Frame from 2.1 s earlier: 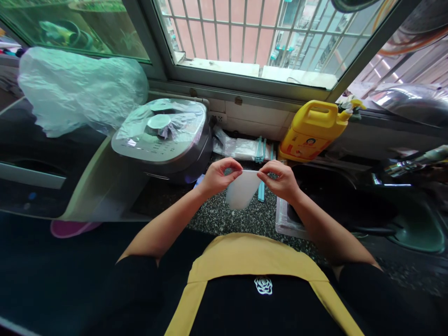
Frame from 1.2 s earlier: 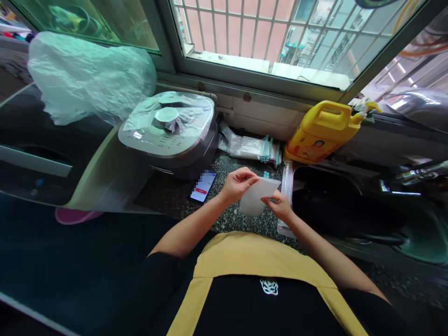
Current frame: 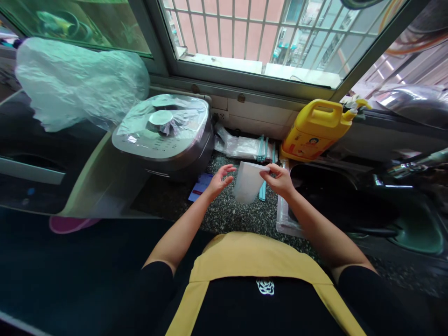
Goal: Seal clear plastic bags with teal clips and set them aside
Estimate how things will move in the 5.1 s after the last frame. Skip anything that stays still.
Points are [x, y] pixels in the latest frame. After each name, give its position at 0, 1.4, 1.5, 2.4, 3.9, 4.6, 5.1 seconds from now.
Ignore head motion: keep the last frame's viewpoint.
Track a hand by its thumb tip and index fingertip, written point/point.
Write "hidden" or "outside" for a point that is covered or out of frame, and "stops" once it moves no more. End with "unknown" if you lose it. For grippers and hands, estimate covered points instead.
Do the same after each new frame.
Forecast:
small frosted plastic bag: [248, 182] [249, 187] [246, 188] [246, 185] [236, 192] [239, 198] [239, 199]
teal sealing clip: [264, 190] [264, 190] [264, 190] [264, 190] [269, 180] [246, 176] [248, 174]
left hand: [235, 175]/[233, 167] [247, 196]/[244, 189] [250, 187]/[248, 179] [247, 172]/[245, 175] [239, 181]/[235, 183] [247, 183]/[241, 186] [245, 189]/[243, 190]
right hand: [259, 171]/[263, 176] [259, 169]/[260, 173] [257, 170]/[257, 173] [249, 203]/[248, 207] [270, 190]/[271, 191] [257, 186]/[255, 185] [258, 184]/[257, 184]

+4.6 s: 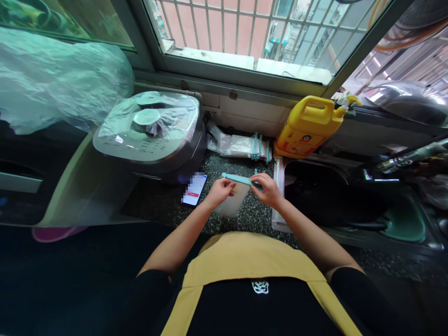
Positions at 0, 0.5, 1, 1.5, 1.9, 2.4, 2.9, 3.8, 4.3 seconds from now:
teal sealing clip: [238, 179] [240, 177] [237, 181] [234, 186] [237, 188] [238, 190] stops
left hand: [241, 183]/[235, 186] [240, 189]/[237, 190] [238, 190]/[238, 192] [230, 184]/[229, 173] [229, 177]/[233, 180] [231, 177]/[234, 185] stops
right hand: [251, 186]/[249, 185] [252, 183]/[251, 183] [250, 186]/[250, 186] [249, 190]/[247, 190] [251, 193]/[248, 190] [249, 195]/[247, 193] stops

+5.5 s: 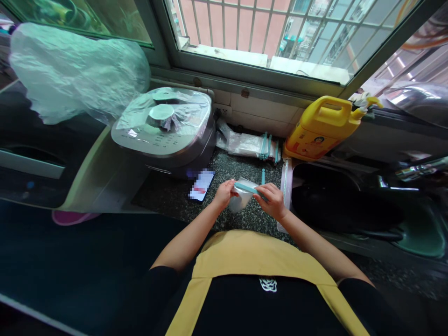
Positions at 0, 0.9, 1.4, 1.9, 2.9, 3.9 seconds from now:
small frosted plastic bag: [240, 196] [238, 194] [236, 192] [236, 192] [226, 194] [239, 188]
teal sealing clip: [247, 189] [248, 185] [256, 187] [264, 187] [262, 185] [268, 181]
left hand: [236, 177]/[237, 184] [232, 174]/[233, 181] [229, 174]/[231, 180] [228, 173]/[229, 179] [219, 174]/[217, 173] [237, 184]/[235, 184]
right hand: [255, 194]/[253, 190] [260, 189]/[257, 187] [266, 188]/[264, 186] [272, 188]/[269, 186] [264, 187]/[264, 185] [270, 184]/[269, 182]

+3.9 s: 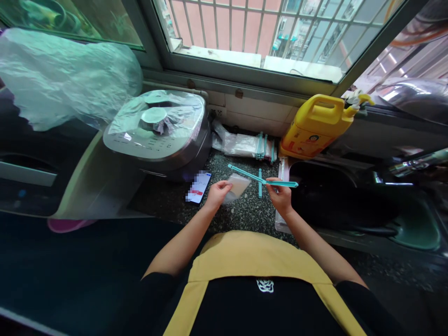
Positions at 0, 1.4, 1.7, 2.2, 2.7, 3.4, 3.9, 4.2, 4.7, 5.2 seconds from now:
small frosted plastic bag: [235, 189] [236, 196] [236, 196] [238, 198] [240, 196] [240, 197] [240, 197] [240, 195] [241, 192] [240, 196]
teal sealing clip: [265, 181] [253, 186] [247, 183] [243, 179] [240, 181] [242, 183] [241, 183] [242, 181] [243, 184] [243, 186]
left hand: [234, 185]/[231, 185] [235, 179]/[231, 180] [235, 179]/[232, 182] [237, 180]/[234, 182] [238, 182]/[235, 181] [242, 185]/[240, 184] [242, 186]/[242, 182] [243, 186]/[240, 184] [242, 181]/[236, 185] [245, 183]/[240, 186]
right hand: [266, 183]/[265, 182] [260, 189]/[255, 178] [259, 190]/[255, 177] [258, 190]/[256, 187] [256, 188]/[258, 187] [252, 188]/[253, 187] [253, 187]/[256, 189] [255, 185]/[257, 187] [249, 191]/[250, 190] [242, 193]/[247, 195]

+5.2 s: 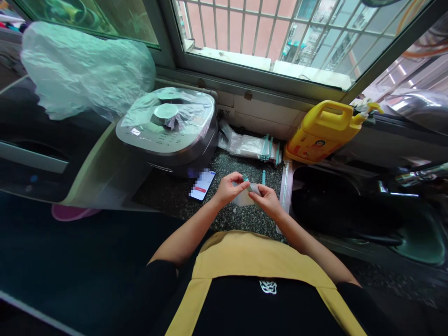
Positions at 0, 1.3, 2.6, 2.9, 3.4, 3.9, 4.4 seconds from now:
small frosted plastic bag: [244, 195] [245, 196] [247, 196] [253, 187] [248, 183] [250, 174] [249, 169]
teal sealing clip: [249, 186] [249, 188] [257, 177] [264, 166] [252, 170] [257, 160] [255, 154]
left hand: [250, 183]/[245, 186] [249, 183]/[243, 188] [251, 186]/[243, 191] [245, 189]/[238, 195] [245, 181]/[242, 176] [247, 155]/[242, 158] [239, 146]/[234, 149]
right hand: [247, 193]/[251, 195] [249, 192]/[251, 197] [257, 182]/[256, 182] [266, 172]/[265, 172] [254, 173]/[253, 173] [268, 167]/[265, 161] [252, 183]/[255, 192]

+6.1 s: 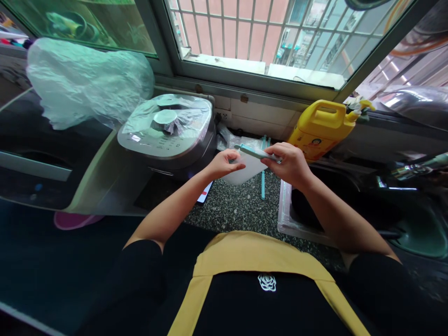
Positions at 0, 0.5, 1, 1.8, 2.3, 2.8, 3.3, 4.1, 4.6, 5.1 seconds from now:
small frosted plastic bag: [246, 168] [257, 150] [262, 129] [255, 138] [252, 138] [242, 141] [242, 141] [242, 141] [242, 141] hidden
teal sealing clip: [258, 154] [273, 138] [281, 133] [269, 146] [269, 147] [266, 141] [266, 141] [266, 141] hidden hidden
thin crinkled clear plastic bag: [171, 119] [171, 119] [171, 119] [171, 119] [171, 119] [171, 119] [171, 119] [170, 119] [208, 129] [265, 159]
left hand: [247, 166]/[242, 166] [237, 162]/[232, 163] [237, 137]/[237, 138] [238, 144]/[238, 143] [233, 164]/[229, 156] [229, 180]/[228, 169] [163, 135]/[167, 134] [162, 127]/[164, 126] [184, 126]/[185, 122] [229, 147]/[230, 143]
right hand: [262, 158]/[262, 159] [275, 147]/[277, 149] [277, 140]/[281, 143] [268, 150]/[269, 152] [271, 152]/[273, 152] [265, 147]/[265, 144] [225, 133]/[224, 133] [199, 128]/[198, 131] [240, 139]/[244, 143] [298, 154]/[299, 159]

